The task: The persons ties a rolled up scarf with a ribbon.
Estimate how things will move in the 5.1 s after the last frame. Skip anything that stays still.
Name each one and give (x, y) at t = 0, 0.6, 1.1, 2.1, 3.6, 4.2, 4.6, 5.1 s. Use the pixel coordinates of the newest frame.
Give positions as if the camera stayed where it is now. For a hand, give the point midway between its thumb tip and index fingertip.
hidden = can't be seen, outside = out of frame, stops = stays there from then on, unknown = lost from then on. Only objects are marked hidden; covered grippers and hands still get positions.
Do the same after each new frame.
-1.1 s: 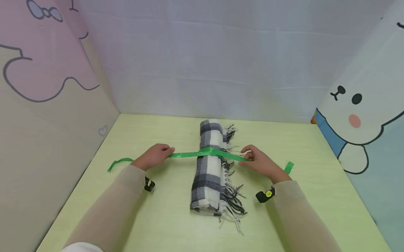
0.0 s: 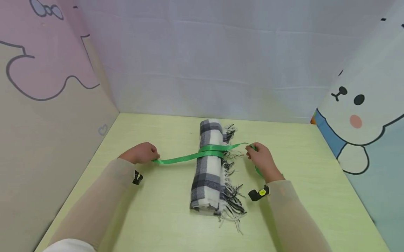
left hand: (155, 160) (164, 157) (188, 163) (180, 146) (163, 141) (170, 137) (184, 130) (198, 127)
right hand: (246, 149) (240, 152) (232, 152) (234, 146) (251, 138) (246, 135) (238, 134) (228, 133)

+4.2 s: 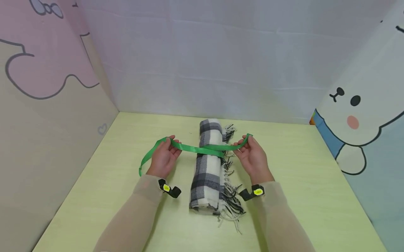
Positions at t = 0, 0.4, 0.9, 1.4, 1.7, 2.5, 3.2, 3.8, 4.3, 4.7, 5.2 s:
left hand: (170, 136) (184, 130) (198, 127) (209, 131) (213, 134) (216, 127) (214, 130) (205, 136) (209, 136) (210, 138) (206, 137)
right hand: (246, 136) (237, 134) (227, 134) (217, 138) (217, 140) (216, 137) (217, 134) (217, 137) (215, 139) (212, 138) (221, 133)

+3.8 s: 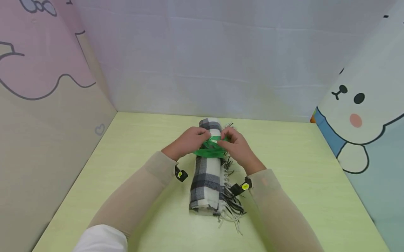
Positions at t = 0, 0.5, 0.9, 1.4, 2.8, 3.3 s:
right hand: (218, 139) (216, 140) (212, 140) (222, 135) (231, 133) (235, 132)

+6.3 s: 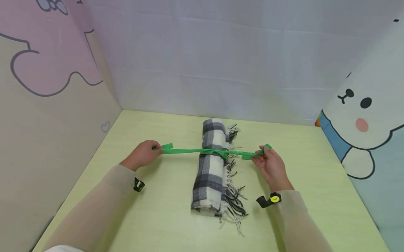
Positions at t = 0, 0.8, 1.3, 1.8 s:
left hand: (161, 152) (153, 152) (149, 152) (146, 148)
right hand: (262, 146) (270, 148) (277, 149) (284, 144)

